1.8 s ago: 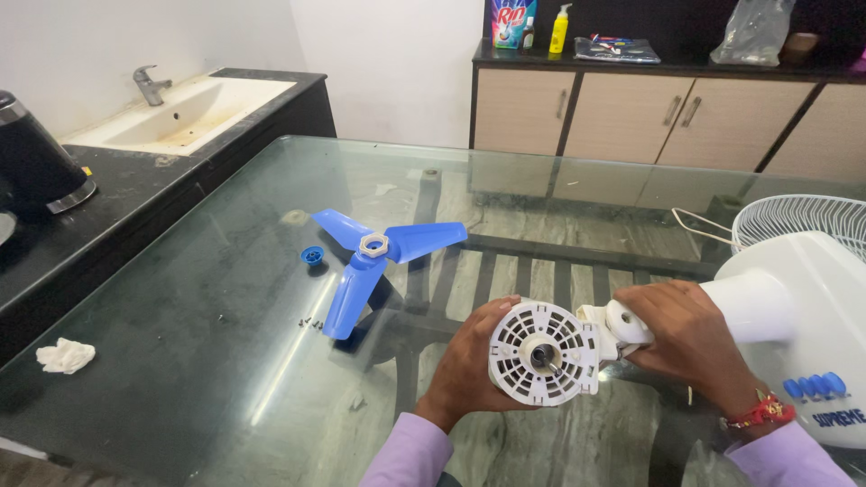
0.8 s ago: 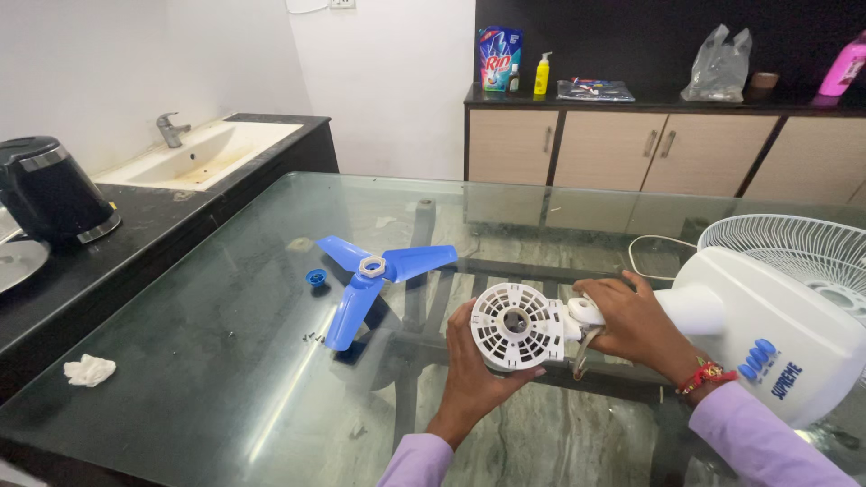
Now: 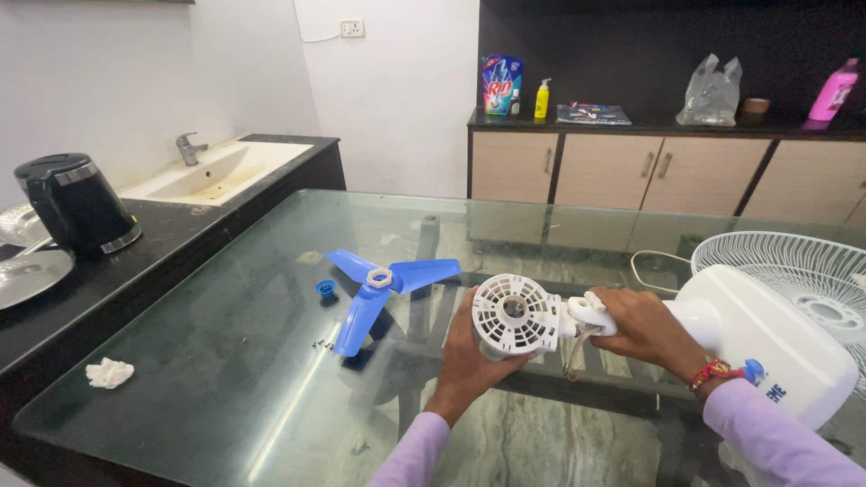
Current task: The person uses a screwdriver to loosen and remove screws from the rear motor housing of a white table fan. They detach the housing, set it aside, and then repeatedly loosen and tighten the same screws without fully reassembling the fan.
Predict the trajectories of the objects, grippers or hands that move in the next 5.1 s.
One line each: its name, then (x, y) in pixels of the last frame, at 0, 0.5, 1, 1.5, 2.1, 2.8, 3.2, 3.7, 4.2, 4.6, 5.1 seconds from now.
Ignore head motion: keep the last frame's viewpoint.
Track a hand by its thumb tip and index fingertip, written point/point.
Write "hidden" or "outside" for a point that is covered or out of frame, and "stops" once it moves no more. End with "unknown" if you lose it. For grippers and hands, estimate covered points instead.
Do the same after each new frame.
white table fan body: (612, 317) (581, 269) (575, 245) (574, 252) (569, 271) (560, 276) (563, 278) (575, 272) (572, 273) (573, 272) (565, 278)
left hand: (534, 355)/(479, 285) (513, 288)/(480, 206) (522, 230)/(545, 123) (552, 217)/(617, 117) (541, 234)/(627, 130) (567, 267)/(590, 131) (575, 274)/(580, 127) (583, 254)/(588, 124) (573, 256)/(583, 129) (580, 260)/(581, 121) (560, 276)/(509, 153)
right hand: (593, 339)/(589, 296) (568, 292)/(582, 248) (556, 261)/(569, 232) (547, 260)/(555, 251) (542, 276)/(558, 264) (526, 279)/(549, 263) (565, 330)/(594, 265) (656, 281)/(680, 219) (635, 277)/(653, 222) (638, 276)/(646, 228) (648, 274)/(657, 226)

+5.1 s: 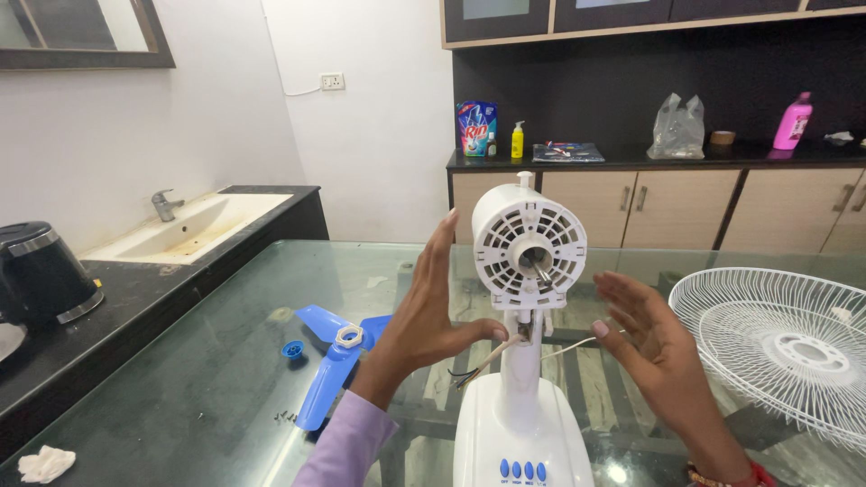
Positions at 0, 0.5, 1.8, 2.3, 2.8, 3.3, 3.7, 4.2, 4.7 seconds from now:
small dark screw: hidden hidden hidden (280, 413) (292, 369) (454, 341) (537, 341) (555, 339) (580, 324)
left hand: (508, 338)/(449, 215) (434, 355)/(395, 302) (279, 419)/(281, 410) (274, 419)/(280, 412) (291, 374)/(288, 360) (450, 344)/(437, 316) (530, 346)/(515, 318) (551, 351)/(552, 335) (548, 347)/(518, 306)
right hand: (599, 331)/(605, 280) (593, 332)/(591, 322) (471, 441)/(474, 436) (469, 442)/(473, 438) (468, 443)/(471, 442) (484, 418)/(484, 410) (574, 334)/(567, 320) (569, 334)/(550, 332) (599, 319)/(591, 315)

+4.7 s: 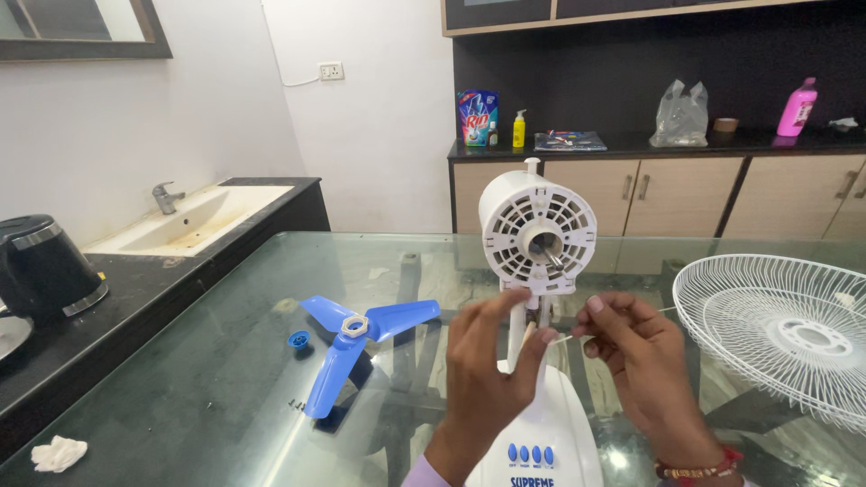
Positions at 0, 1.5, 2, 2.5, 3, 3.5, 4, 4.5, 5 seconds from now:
small dark screw: (582, 313) (589, 266) (600, 255) (579, 235) (576, 240) (574, 247) (565, 237) (558, 234) (556, 236)
left hand: (550, 334)/(520, 294) (563, 315)/(465, 221) (570, 309)/(498, 204) (565, 313)/(495, 194) (560, 309)/(502, 183) (553, 299)/(507, 187) stops
right hand: (601, 307)/(593, 304) (603, 272)/(601, 250) (613, 271)/(613, 245) (591, 255)/(591, 230) (583, 257)/(587, 235) (581, 266)/(584, 246) (571, 256)/(572, 234) stops

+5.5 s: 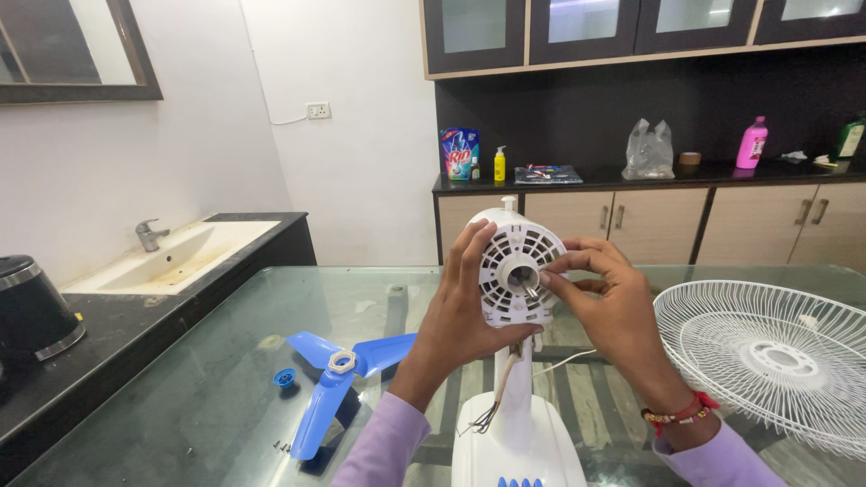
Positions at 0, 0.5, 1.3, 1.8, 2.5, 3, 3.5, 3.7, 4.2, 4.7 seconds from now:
green-handled screwdriver: hidden hidden hidden outside outside (798, 434) (694, 316) (662, 299) (658, 267) (635, 280)
left hand: (538, 331)/(490, 224) (540, 330)/(488, 223) (506, 331)/(452, 259) (453, 335)/(444, 305) (443, 334)/(441, 330) (440, 330)/(441, 333) (445, 315)/(435, 266) (504, 331)/(447, 253) (561, 342)/(510, 213) (561, 323)/(498, 214)
right hand: (544, 280)/(545, 270) (594, 298)/(592, 283) (715, 377)/(710, 359) (838, 462)/(837, 445) outside (773, 442)/(776, 429) (681, 326)/(679, 300) (654, 306)/(664, 281) (655, 282)/(683, 265) (641, 297)/(660, 280)

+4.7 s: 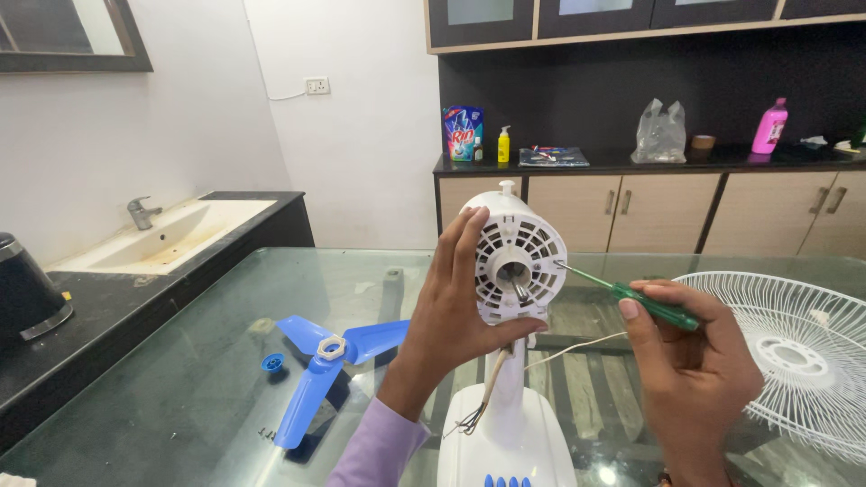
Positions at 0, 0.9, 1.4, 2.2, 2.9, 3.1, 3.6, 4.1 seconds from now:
green-handled screwdriver: (625, 294) (571, 306) (565, 312) (556, 314) (552, 327) (553, 324) (551, 303) (557, 297)
right hand: (634, 306)/(656, 288) (579, 323)/(598, 303) (578, 348)/(583, 309) (559, 337)/(580, 310) (551, 356)/(553, 304) (566, 351)/(564, 305) (566, 326)/(583, 295) (569, 323)/(572, 287)

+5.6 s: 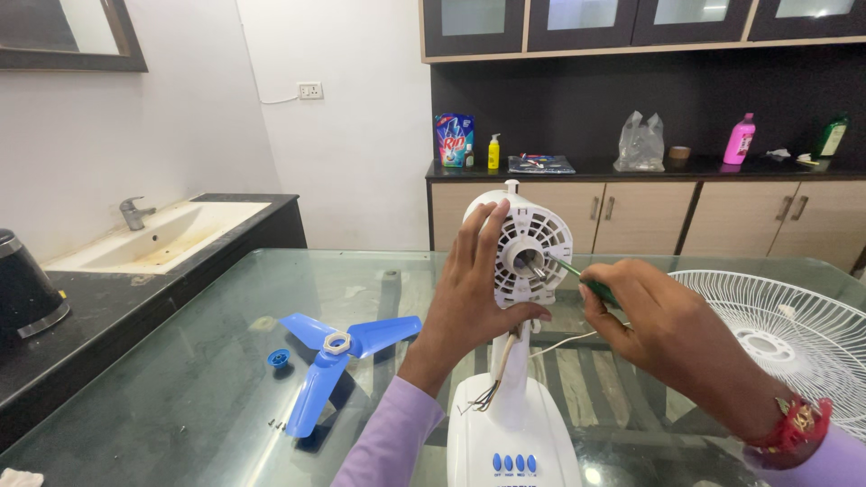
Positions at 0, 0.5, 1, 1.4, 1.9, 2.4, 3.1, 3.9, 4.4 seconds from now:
right hand: (587, 308)/(594, 281) (575, 287)/(599, 272) (577, 301)/(588, 275) (573, 293)/(595, 272) (579, 302)/(589, 274) (570, 302)/(593, 289) (571, 296)/(597, 284) (571, 290)/(593, 274) (571, 289)/(590, 267)

